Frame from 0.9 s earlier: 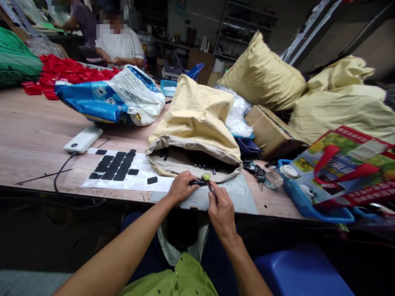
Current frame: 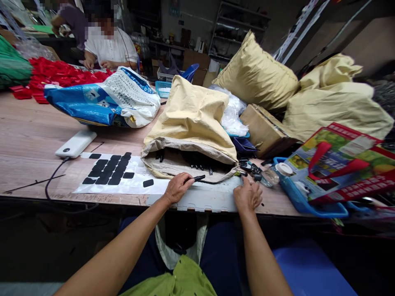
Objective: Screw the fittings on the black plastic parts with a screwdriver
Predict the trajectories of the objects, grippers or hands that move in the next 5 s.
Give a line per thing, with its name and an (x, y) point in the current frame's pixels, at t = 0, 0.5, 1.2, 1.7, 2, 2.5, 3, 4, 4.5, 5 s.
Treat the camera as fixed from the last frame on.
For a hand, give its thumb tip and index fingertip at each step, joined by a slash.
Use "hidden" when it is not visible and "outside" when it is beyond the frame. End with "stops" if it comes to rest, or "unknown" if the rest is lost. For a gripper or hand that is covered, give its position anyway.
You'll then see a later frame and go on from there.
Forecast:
small hammer with yellow-green head: (244, 190) (247, 200) stops
black plastic part: (195, 178) (191, 179) (198, 181) (202, 186) (199, 187) (200, 191) (200, 191) (198, 198) (198, 198) (200, 192)
left hand: (194, 179)/(193, 184) (198, 182)/(197, 177) (196, 183)/(200, 181) (197, 190)/(201, 190) (196, 192)/(198, 195) (196, 193)/(200, 192) (198, 193)/(199, 193) (201, 197)/(198, 197) (201, 197)/(198, 197) (200, 194)/(200, 192)
right hand: (242, 185)/(242, 176) (198, 185)/(197, 181) (197, 183)/(197, 178) (201, 188)/(203, 189) (201, 190)/(203, 193) (199, 195)/(202, 194) (199, 191)/(202, 194) (198, 195)/(204, 201) (199, 195)/(203, 203) (202, 193)/(204, 198)

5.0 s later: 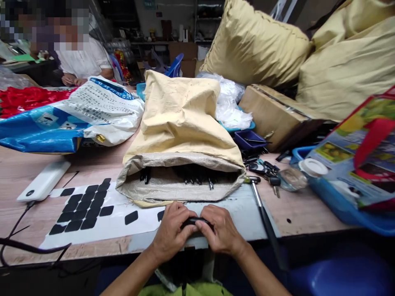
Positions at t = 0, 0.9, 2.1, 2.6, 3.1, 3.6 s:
black plastic part: (196, 221) (194, 217) (195, 219) (190, 223) (191, 281) (194, 284)
left hand: (197, 225)/(198, 220) (193, 221)/(195, 214) (191, 221)/(195, 215) (185, 219)/(193, 216) (179, 279)/(190, 276) (182, 283)/(191, 285)
right hand: (198, 224)/(203, 230) (193, 222)/(198, 222) (193, 221)/(199, 223) (192, 218)/(195, 225) (187, 281)/(193, 291) (190, 282)/(190, 289)

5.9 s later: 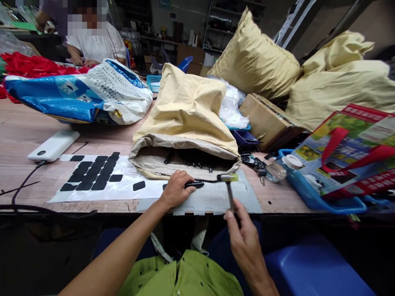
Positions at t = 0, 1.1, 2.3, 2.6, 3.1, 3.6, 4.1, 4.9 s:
small hammer with yellow-green head: (233, 208) (255, 204) stops
black plastic part: (194, 184) (193, 183) (196, 183) (194, 183) (196, 183) (201, 183) (200, 179) (198, 180)
right hand: (224, 213)/(225, 198) (252, 205)/(252, 188) (200, 185)/(199, 191) (198, 183)/(198, 192) (197, 181)/(197, 188) stops

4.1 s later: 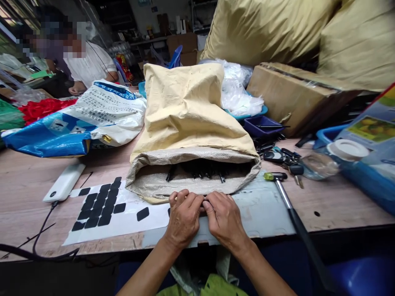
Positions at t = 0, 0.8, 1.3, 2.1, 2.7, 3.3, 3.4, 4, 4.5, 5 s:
small hammer with yellow-green head: (293, 215) (293, 215) (293, 215) (293, 215) (293, 215) (293, 215) (293, 215) (293, 215) (293, 216) (261, 232)
black plastic part: (204, 201) (202, 200) (201, 204) (202, 205) (215, 206) hidden hidden hidden hidden hidden
black plastic part: (171, 173) (171, 173) (171, 173) (171, 173) (171, 173) (171, 173) (171, 173) (168, 177) (200, 205) (199, 206)
left hand: (198, 203)/(203, 199) (197, 203)/(203, 201) (196, 203)/(202, 201) (196, 206)/(200, 202) (195, 208)/(191, 194) (197, 208)/(195, 202) (195, 204)/(195, 200) (174, 181)/(171, 180) (201, 209)/(198, 202) (200, 209)/(198, 204)
right hand: (206, 201)/(206, 208) (204, 200)/(206, 207) (202, 203)/(205, 206) (202, 207)/(202, 205) (225, 213)/(222, 214) (207, 266)/(203, 251) (211, 271)/(209, 264) (208, 275)/(203, 272) (288, 217)/(292, 208) unknown

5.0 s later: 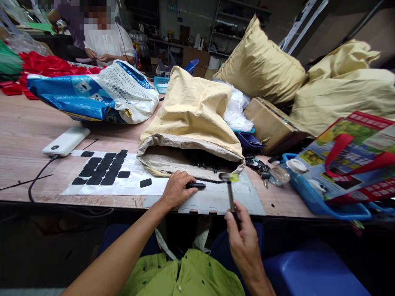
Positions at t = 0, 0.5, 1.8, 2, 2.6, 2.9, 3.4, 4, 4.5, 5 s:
small hammer with yellow-green head: (239, 207) (213, 211) (265, 208) stops
left hand: (196, 188)/(196, 184) (195, 189)/(196, 184) (195, 189)/(194, 184) (196, 189)/(194, 185) (194, 187)/(194, 184) (197, 191)/(196, 185) (197, 191)/(199, 186) (192, 219)/(198, 214) (195, 211)/(198, 208) unknown

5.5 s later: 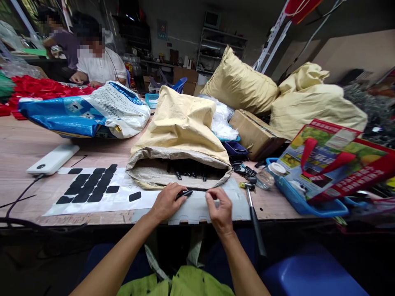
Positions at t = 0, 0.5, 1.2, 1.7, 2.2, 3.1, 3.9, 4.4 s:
small hammer with yellow-green head: (253, 213) (256, 207) (198, 211) (201, 216) (248, 205) stops
black plastic part: (184, 194) (183, 195) (185, 195) (184, 195) (181, 190) (183, 252) hidden hidden
black plastic part: (178, 174) (178, 174) (178, 174) (178, 174) (178, 174) (178, 174) (175, 172) (185, 195)
left hand: (185, 197)/(188, 191) (184, 198)/(187, 193) (186, 199)/(186, 195) (185, 198)/(185, 195) (178, 185)/(181, 197) (182, 252)/(183, 251) (178, 176)/(174, 176) (184, 198)/(183, 193)
right hand: (211, 193)/(209, 196) (255, 206)/(255, 199) (195, 214)/(194, 197) (199, 213)/(197, 199) (246, 203)/(242, 195) (246, 201)/(241, 191) stops

